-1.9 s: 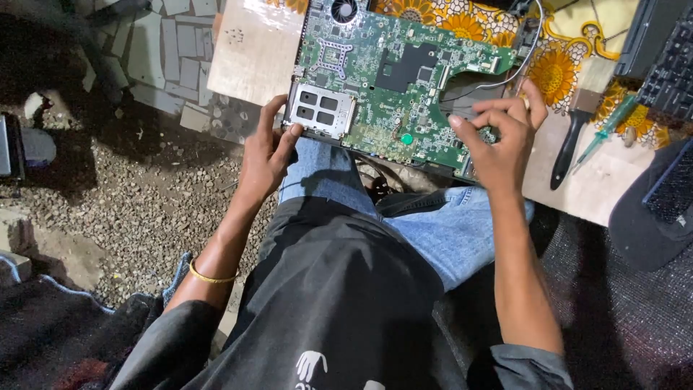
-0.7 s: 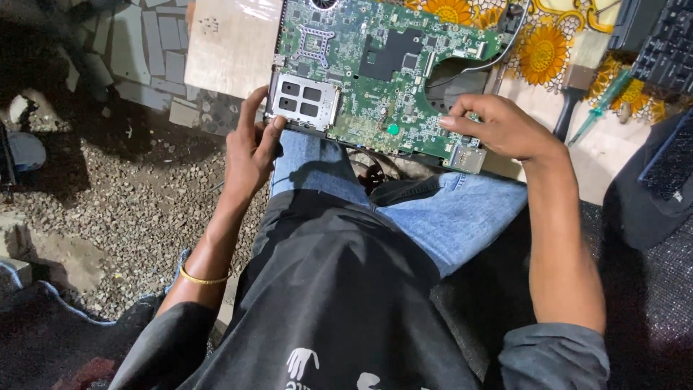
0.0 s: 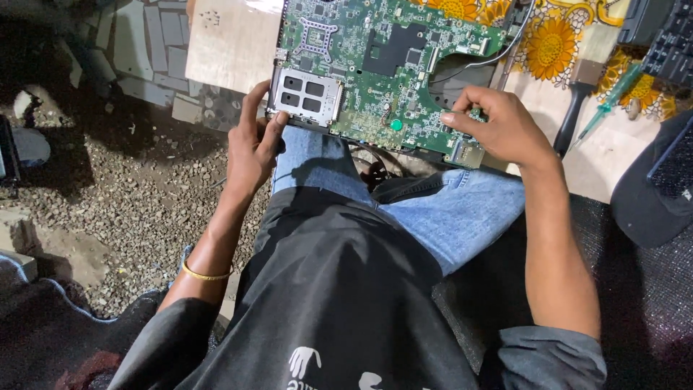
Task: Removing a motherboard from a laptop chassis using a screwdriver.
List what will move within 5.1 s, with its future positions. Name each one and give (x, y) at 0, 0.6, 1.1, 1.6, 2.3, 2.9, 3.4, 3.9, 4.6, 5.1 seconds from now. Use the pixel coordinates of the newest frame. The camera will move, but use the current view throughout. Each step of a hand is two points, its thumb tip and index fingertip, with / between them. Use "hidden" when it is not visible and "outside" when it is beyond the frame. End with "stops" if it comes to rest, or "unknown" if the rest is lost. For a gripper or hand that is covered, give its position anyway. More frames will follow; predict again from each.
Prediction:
green laptop motherboard: (382, 62) (381, 60) (381, 57) (389, 60) (389, 78) (409, 99) (413, 86) (414, 93) (439, 72) (387, 92)
laptop bottom chassis: (398, 82) (396, 81) (394, 78) (397, 77) (371, 67) (374, 61) (397, 82) (392, 93) stops
dark blue-handled screwdriver: (260, 130) (260, 131) (262, 131) (261, 134) (266, 141) (267, 146) (278, 158) (263, 152) (299, 31) (277, 105)
left hand: (284, 112)/(273, 82) (287, 112)/(274, 81) (286, 112)/(272, 82) (294, 126)/(274, 84) (291, 132)/(272, 88) (301, 133)/(273, 85) (315, 158)/(290, 96) (304, 134)/(271, 71) (361, 28)/(326, 59) (313, 51)/(302, 73)
right hand: (446, 122)/(454, 124) (414, 115)/(433, 104) (412, 105)/(436, 103) (417, 107)/(447, 105) (445, 124)/(462, 123) (466, 150)/(474, 148) (480, 126)/(478, 130) (493, 132)/(481, 130) (599, 60)/(585, 33) (473, 43)/(476, 34)

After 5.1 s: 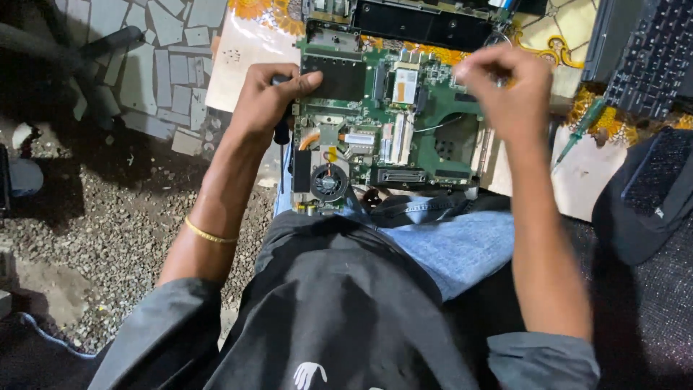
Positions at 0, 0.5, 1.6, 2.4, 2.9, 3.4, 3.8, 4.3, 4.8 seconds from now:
green laptop motherboard: (384, 114) (378, 127) (376, 134) (359, 130) (312, 106) (351, 109) (360, 112) (371, 116) (372, 117)
dark blue-handled screwdriver: (283, 125) (289, 149) (289, 132) (250, 141) (194, 139) (241, 143) (269, 154) (280, 157) (283, 158)
left hand: (317, 77)/(306, 96) (319, 101)/(303, 122) (323, 110)/(310, 131) (277, 110)/(262, 132) (206, 103)/(200, 120) (260, 107)/(253, 129) (282, 102)/(276, 126) (293, 108)/(289, 132) (297, 108)/(293, 130)
right hand: (460, 72)/(463, 65) (416, 123)/(414, 115) (397, 123)/(405, 120) (516, 99)/(526, 100) (458, 153)/(467, 135) (365, 179)/(366, 168) (358, 203)/(361, 200) (386, 172)/(388, 165) (360, 195)/(364, 191)

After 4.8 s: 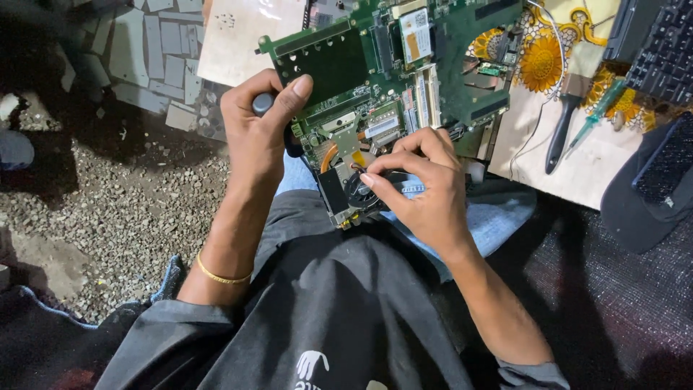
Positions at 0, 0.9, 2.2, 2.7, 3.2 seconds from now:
green laptop motherboard: (383, 95) (435, 116) hidden (648, 60) (645, 47)
laptop bottom chassis: (409, 103) (409, 103) (409, 103) (409, 103) (406, 67)
dark blue-handled screwdriver: (289, 138) (325, 164) (247, 124) stops
left hand: (304, 85)/(300, 108) (346, 105)/(335, 131) (271, 112)/(267, 110) (275, 114)/(274, 113) (281, 112)/(276, 115)
right hand: (368, 178)/(373, 174) (457, 158)/(469, 145) unknown

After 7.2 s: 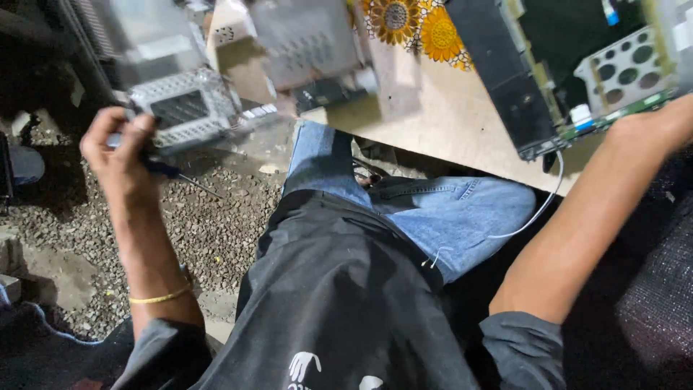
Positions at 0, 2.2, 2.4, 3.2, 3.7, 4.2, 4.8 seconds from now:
grey laptop palmrest and lid assembly: (585, 60) (398, 100) (400, 107) (400, 107) (402, 115) (401, 126) (409, 102)
dark blue-handled screwdriver: (162, 169) hidden (196, 130) (285, 202) (286, 156) (277, 99) (277, 136)
right hand: outside/(679, 72) (538, 94)/(534, 71) (541, 132)/(544, 115) (566, 147)/(581, 134) (473, 158)/(479, 141) (495, 215)/(506, 198) (513, 136)/(519, 114)

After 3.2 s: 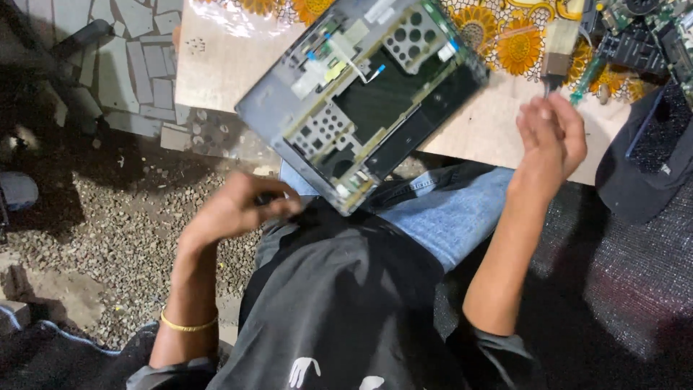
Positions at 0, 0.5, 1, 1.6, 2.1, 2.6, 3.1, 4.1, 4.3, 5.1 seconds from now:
grey laptop palmrest and lid assembly: (363, 95) (368, 96) (369, 108) (372, 82) (372, 62) (368, 60) (371, 60) (370, 63) (369, 64) (375, 56)
dark blue-handled screwdriver: (265, 199) (261, 153) (242, 95) (248, 132) (201, 80) (388, 56) (415, 54) (426, 56) hidden hidden
left hand: (294, 200)/(301, 193) (287, 155)/(280, 149) (268, 87)/(249, 50) (275, 116)/(261, 106) (254, 51)/(261, 39) outside/(429, 13) outside/(460, 18) outside/(470, 27) outside/(472, 36) (458, 91)/(464, 68)
right hand: (542, 113)/(555, 98) (449, 134)/(454, 117) (478, 189)/(488, 171) (487, 107)/(491, 85) (386, 150)/(444, 98) (379, 149)/(433, 95) (378, 147)/(436, 96) (378, 146)/(435, 95) (378, 147)/(434, 95) (389, 140)/(437, 100)

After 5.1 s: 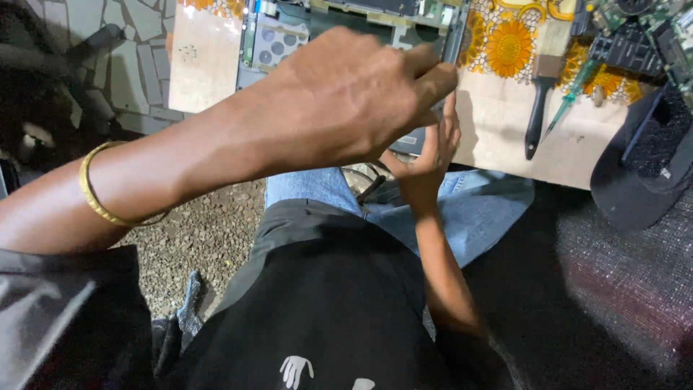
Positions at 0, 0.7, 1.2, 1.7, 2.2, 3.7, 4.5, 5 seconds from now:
grey laptop palmrest and lid assembly: (352, 60) (350, 44) (324, 45) (321, 69) stops
dark blue-handled screwdriver: hidden hidden hidden hidden (408, 61) (419, 61) (403, 75) (412, 58)
left hand: (426, 94)/(434, 71) (411, 183)/(426, 129) (427, 94)/(421, 73) (520, 66)/outside (430, 41)/(429, 21) (434, 86)/(494, 52) (375, 73)/(432, 70) (447, 76)/(425, 44)
right hand: (377, 143)/(423, 102) (378, 141)/(419, 103) (399, 144)/(426, 115) (405, 134)/(423, 110) (402, 75)/(414, 51) (414, 79)/(414, 78) (391, 87)/(406, 74) (394, 93)/(430, 41)

